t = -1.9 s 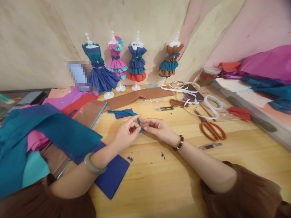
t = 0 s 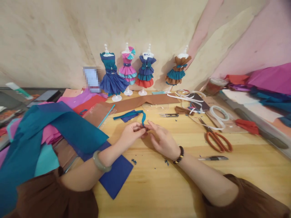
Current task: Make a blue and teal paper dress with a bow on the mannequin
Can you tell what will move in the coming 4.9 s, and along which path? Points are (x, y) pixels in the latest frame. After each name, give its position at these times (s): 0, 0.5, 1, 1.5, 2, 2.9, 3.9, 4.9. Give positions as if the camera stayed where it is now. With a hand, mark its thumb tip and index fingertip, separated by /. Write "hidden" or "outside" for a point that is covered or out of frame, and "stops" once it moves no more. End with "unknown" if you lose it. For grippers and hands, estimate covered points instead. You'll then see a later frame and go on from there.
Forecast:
narrow teal paper strip: (137, 112) (138, 114) (138, 117) (137, 118) (138, 117) (147, 123) (149, 121) (143, 119)
left hand: (149, 129)/(145, 129) (145, 133)/(147, 131) (144, 134)/(148, 126) (145, 131)/(147, 122) (146, 132)/(146, 120) (152, 145)/(151, 139) (124, 123)/(130, 122) (116, 117)/(122, 113)
right hand: (152, 135)/(147, 120) (154, 130)/(149, 118) (150, 133)/(146, 122) (152, 131)/(148, 122) (151, 131)/(148, 124) (152, 130)/(147, 127) (173, 119)/(166, 116) (168, 121)/(164, 121)

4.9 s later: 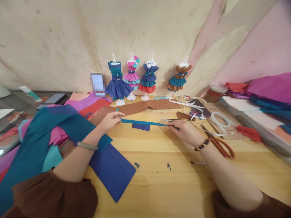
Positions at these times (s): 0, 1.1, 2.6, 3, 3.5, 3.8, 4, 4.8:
narrow teal paper strip: (145, 123) (146, 117) (144, 126) (146, 126) (146, 128) (143, 137) (140, 146) (144, 151)
left hand: (120, 120)/(125, 117) (117, 108)/(117, 106) (148, 128)/(149, 127) (151, 131)/(147, 131) (151, 133)/(146, 134) (146, 128)/(148, 129) (142, 125)/(144, 126) (146, 126)/(150, 127)
right hand: (170, 126)/(166, 126) (163, 127)/(160, 127) (154, 141)/(148, 138) (156, 138)/(151, 137) (155, 139)/(150, 138) (152, 153)/(148, 154) (151, 163)/(147, 164) (160, 127)/(155, 126)

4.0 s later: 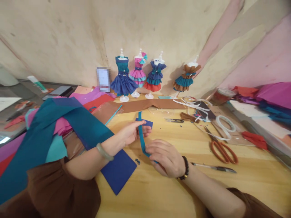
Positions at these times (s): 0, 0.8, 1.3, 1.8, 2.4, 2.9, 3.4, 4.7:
narrow teal paper strip: (142, 142) (146, 148) (141, 130) (145, 126) (146, 126) (147, 126) (148, 127) (148, 131)
left hand: (144, 123)/(147, 124) (149, 124)/(154, 124) (125, 106)/(128, 105) (149, 128)/(149, 127) (151, 129)/(147, 128) (153, 129)/(150, 128) (154, 131)/(153, 127) (149, 123)/(150, 122)
right hand: (152, 160)/(148, 161) (163, 126)/(159, 124) (148, 141)/(147, 130) (151, 139)/(151, 125) (155, 136)/(150, 134) (155, 131)/(156, 132) (156, 131)/(157, 131) (155, 136)/(154, 137)

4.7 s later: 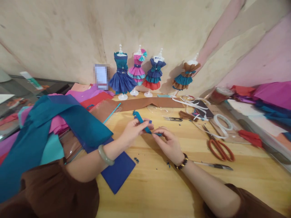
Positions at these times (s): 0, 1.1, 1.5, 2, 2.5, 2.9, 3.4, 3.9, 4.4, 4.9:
narrow teal paper strip: (147, 130) (145, 126) (153, 130) (157, 129) (158, 131) stops
left hand: (148, 122)/(149, 121) (136, 107)/(143, 108) (136, 107)/(146, 108) (143, 119)/(141, 117) (141, 124)/(138, 122) (140, 123)/(138, 121) (141, 122)/(139, 121) stops
right hand: (154, 135)/(153, 135) (155, 133)/(157, 125) (155, 131)/(159, 140) (159, 130)/(162, 134) (159, 132)/(161, 135) (158, 133)/(160, 136) (158, 133)/(161, 136) (158, 133)/(164, 138) (159, 132)/(160, 131) (159, 130)/(162, 134)

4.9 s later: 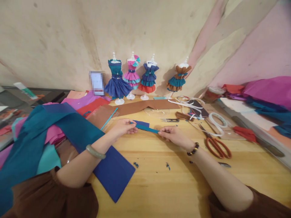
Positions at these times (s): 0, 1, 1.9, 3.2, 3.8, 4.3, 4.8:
narrow teal paper strip: (157, 132) (158, 132) (177, 142) (181, 144) stops
left hand: (139, 125)/(136, 125) (138, 126)/(136, 124) (152, 133)/(147, 132) (151, 135)/(152, 133) (156, 139)/(151, 136) stops
right hand: (157, 133)/(161, 136) (158, 133)/(161, 136) (153, 136)/(152, 138) (154, 135)/(155, 135) stops

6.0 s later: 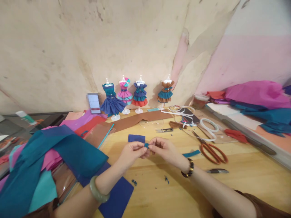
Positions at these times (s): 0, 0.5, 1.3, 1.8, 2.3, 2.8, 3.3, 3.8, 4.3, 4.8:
narrow teal paper strip: (174, 153) (174, 153) (175, 155) (176, 155) (178, 156) stops

